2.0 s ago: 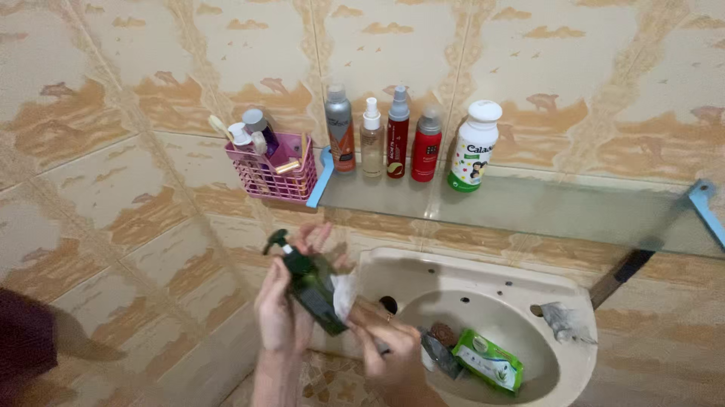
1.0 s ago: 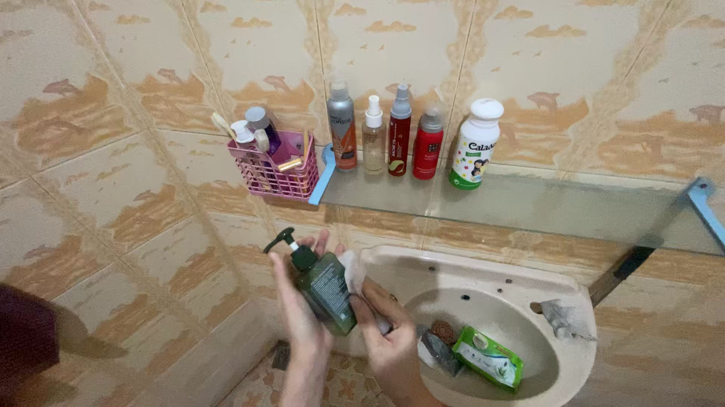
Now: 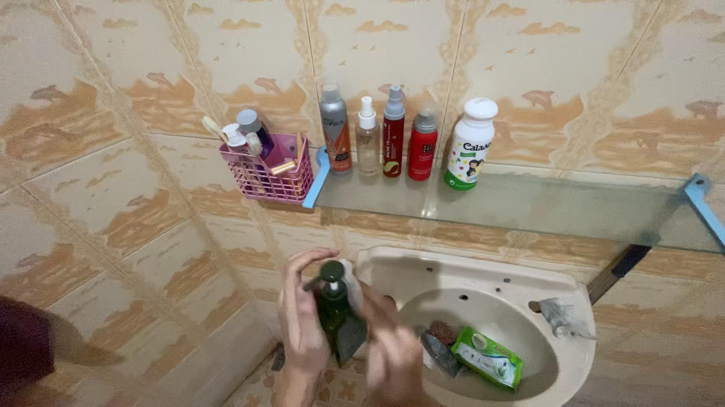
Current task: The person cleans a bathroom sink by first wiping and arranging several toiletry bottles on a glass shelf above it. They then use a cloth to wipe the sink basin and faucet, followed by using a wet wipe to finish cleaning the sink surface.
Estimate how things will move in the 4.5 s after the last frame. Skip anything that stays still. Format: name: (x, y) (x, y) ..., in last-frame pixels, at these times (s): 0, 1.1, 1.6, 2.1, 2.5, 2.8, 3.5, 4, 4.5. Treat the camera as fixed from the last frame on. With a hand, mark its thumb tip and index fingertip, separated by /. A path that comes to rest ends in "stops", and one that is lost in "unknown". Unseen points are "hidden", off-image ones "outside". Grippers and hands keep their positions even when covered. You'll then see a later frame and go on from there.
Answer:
dark green pump bottle: (340, 317) (294, 295) (324, 279) (310, 279) (314, 271) (295, 287) (370, 269) (396, 162) (434, 177)
white wet wipe: (355, 292) (373, 301) (338, 290) (335, 279) (339, 291) (374, 292) (406, 332) (517, 172) (473, 167)
left hand: (304, 289)/(328, 261) (250, 259)/(282, 244) (293, 263)/(333, 248) (280, 264)/(316, 253) (285, 273)/(316, 258) (244, 282)/(274, 262) (395, 270)/(356, 239) (425, 164)/(389, 121) (450, 181)/(429, 148)
right hand: (371, 324)/(358, 294) (416, 300)/(401, 285) (341, 327)/(341, 310) (363, 338)/(349, 295) (348, 335)/(336, 308) (392, 326)/(390, 294) (421, 310)/(407, 296) (486, 169)/(521, 154) (455, 172)/(488, 149)

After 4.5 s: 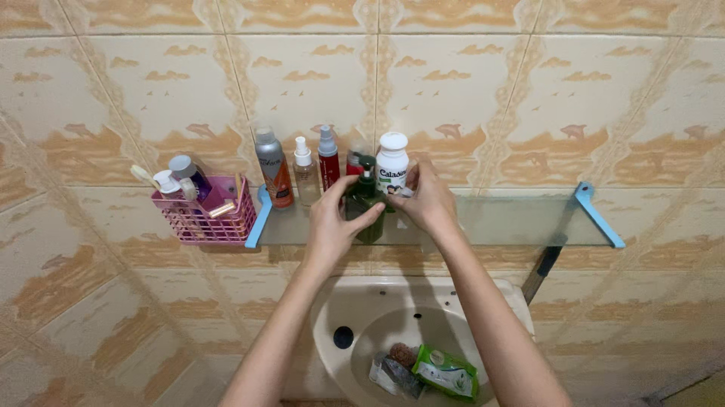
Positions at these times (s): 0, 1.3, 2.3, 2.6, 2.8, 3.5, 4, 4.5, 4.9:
dark green pump bottle: (365, 206) (335, 204) (276, 198) stops
white wet wipe: (403, 193) (398, 223) (495, 311) (481, 366) (465, 382) (440, 346) (423, 392) (430, 335) (417, 330)
dark gray tube: (401, 378) (401, 378) (401, 378) (401, 378) (401, 378) (401, 378) (401, 378) (405, 364) (407, 353)
left hand: (381, 208)/(359, 180) (336, 214)/(315, 169) (264, 211)/(237, 181) (318, 254)/(307, 236) (359, 279)/(356, 260) (329, 328)/(328, 307) (330, 327)/(328, 307) (397, 332)/(393, 308) (407, 337)/(408, 312)
right hand: (388, 199)/(414, 176) (371, 192)/(374, 177) (454, 277)/(455, 282) (458, 349)/(463, 341) (443, 383)/(452, 354) (418, 365)/(417, 350) (410, 390)/(409, 366) (417, 318)/(415, 306) (413, 321)/(421, 292)

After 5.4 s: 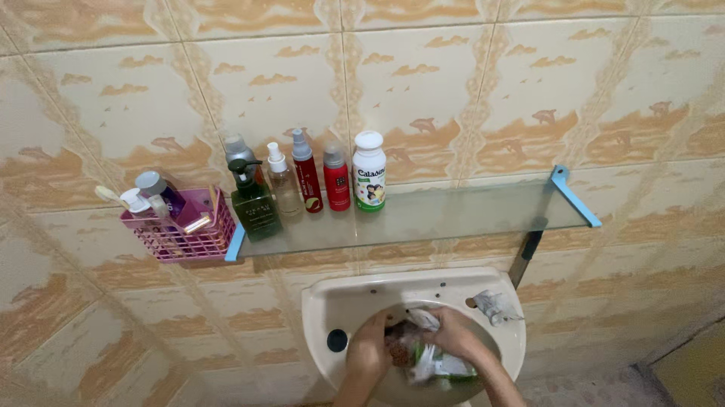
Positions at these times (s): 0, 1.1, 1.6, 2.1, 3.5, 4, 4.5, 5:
white wet wipe: (424, 339) (365, 314) (303, 329) (346, 311) (343, 328) (336, 356) (316, 356) (328, 376)
dark gray tube: (403, 337) (328, 328) (319, 327) (346, 349) (308, 319) (291, 329) (284, 317) (270, 333)
left hand: (383, 345)/(383, 309) (325, 334)/(317, 313) (321, 350)/(316, 324) (339, 353)/(322, 326) (292, 333)/(314, 311) (267, 326)/(284, 302) (264, 321)/(284, 297) (243, 321)/(251, 309)
right hand: (421, 339)/(421, 319) (377, 319)/(368, 312) (333, 360)/(322, 323) (359, 320)/(353, 317) (340, 361)/(340, 350) (354, 366)/(345, 351) (345, 368)/(328, 355) (350, 373)/(345, 357)

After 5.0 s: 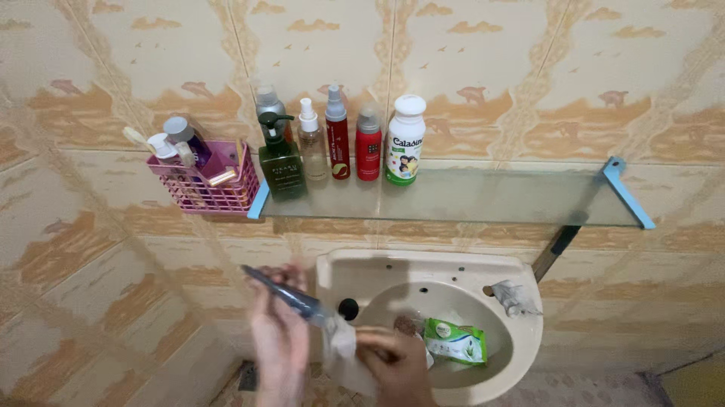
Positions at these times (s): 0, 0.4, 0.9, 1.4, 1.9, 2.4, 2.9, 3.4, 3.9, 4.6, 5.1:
white wet wipe: (341, 345) (359, 329) (371, 328) (470, 243) (455, 245) (441, 248) (514, 347) (430, 348) (442, 337) (419, 337) (409, 344)
dark gray tube: (285, 295) (315, 300) (350, 265) (383, 171) (343, 178) stops
clear packet with white contents: (426, 353) (426, 353) (426, 353) (426, 353) (426, 353) (426, 353) (426, 353) (426, 353) (397, 319) (375, 339) (373, 354)
left hand: (260, 281)/(268, 270) (288, 283)/(300, 270) (330, 226)/(362, 214) (328, 237)/(338, 223) (318, 253)/(329, 240) (310, 257)/(317, 241) (349, 319)/(349, 291) (369, 324)/(366, 295) (408, 334)/(389, 296) (369, 316)/(351, 286) (366, 341)/(373, 319)
right hand: (363, 344)/(359, 328) (357, 340)/(356, 334) (363, 307)/(360, 285) (420, 191)/(423, 168) (381, 192)/(380, 172) (415, 210)/(410, 194) (505, 323)/(506, 321) (416, 329)/(427, 322) (421, 311)/(426, 312) (397, 296)/(407, 289) (388, 362)/(381, 319)

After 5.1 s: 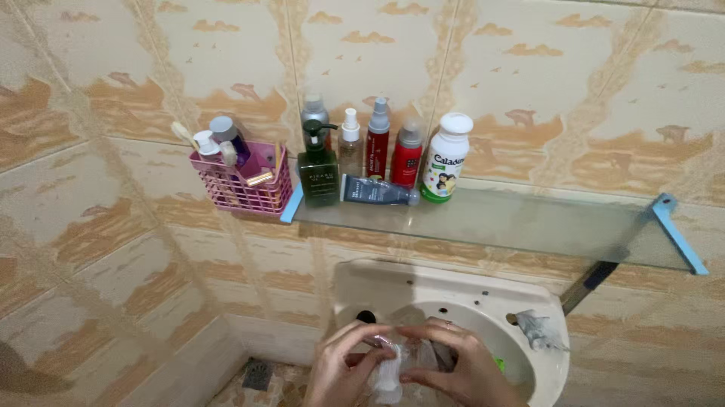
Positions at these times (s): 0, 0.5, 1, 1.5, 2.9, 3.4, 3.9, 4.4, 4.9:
white wet wipe: (428, 362) (486, 368) (537, 211) (508, 215) (500, 379) (432, 366) (475, 356) (458, 362) (475, 383)
clear packet with white contents: (389, 367) (421, 335) (498, 163) (469, 177) (464, 197) stops
round copper scrubber: (425, 343) (425, 343) (425, 343) (425, 343) (425, 343) (417, 338) (454, 321) (414, 353) (414, 353)
black round drain plug: (366, 319) (366, 319) (366, 319) (366, 319) (366, 319) (366, 319) (366, 319) (365, 311) (362, 295)
green wet wipes pack: (497, 364) (497, 364) (497, 364) (497, 364) (497, 364) (497, 364) (497, 364) (497, 364) (477, 353)
left hand: (382, 354)/(390, 332) (421, 324)/(406, 317) (444, 288)/(434, 282) (395, 312)/(394, 300) (370, 337)/(369, 326) (350, 346)/(349, 333) (347, 354)/(350, 337) (360, 324)/(360, 294) (367, 303)/(354, 279)
right hand: (405, 378)/(401, 332) (437, 326)/(438, 318) (512, 151)/(517, 144) (483, 174)/(493, 165) (460, 361)/(463, 342) (408, 340)/(420, 339) (462, 324)/(461, 323) (449, 360)/(449, 327) (464, 385)/(465, 338)

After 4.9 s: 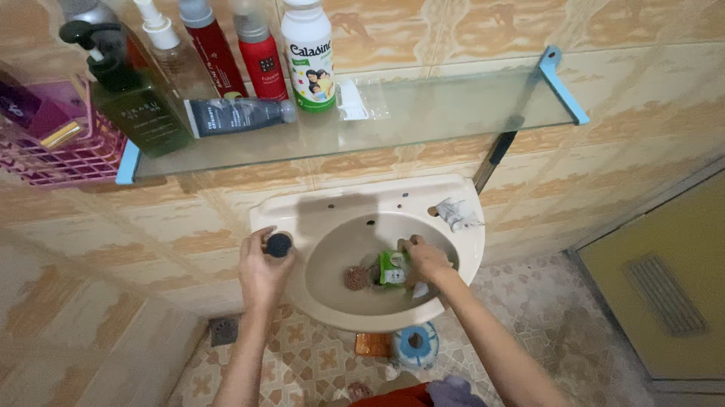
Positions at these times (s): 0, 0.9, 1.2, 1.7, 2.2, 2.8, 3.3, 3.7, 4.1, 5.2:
white wet wipe: (419, 285) (425, 258) (453, 200) (440, 254) (391, 242) (349, 229) (474, 284) (534, 142) (520, 131) (458, 256)
black round drain plug: (278, 244) (366, 285) (368, 284) (363, 285) (363, 285) (363, 285) (363, 285) (363, 285) (363, 285) hidden
green wet wipes pack: (403, 269) (407, 270) (407, 270) (400, 260) (326, 254) (325, 281) (411, 244) (497, 68) (436, 84) (436, 84)
left hand: (292, 249)/(269, 228) (366, 298)/(360, 266) (369, 296)/(361, 263) (359, 276)/(350, 255) (310, 252)/(311, 263) (302, 276)/(324, 274) (346, 249)/(380, 245) (379, 280)/(382, 264) (331, 287)/(322, 260) (385, 276)/(389, 256)
right hand: (410, 290)/(403, 248) (410, 237)/(417, 235) (471, 193)/(465, 189) (406, 282)/(403, 236) (378, 257)/(377, 204) (360, 272)/(333, 246) (442, 234)/(438, 221) (518, 58)/(526, 64) (513, 45)/(547, 39) (463, 256)/(456, 240)

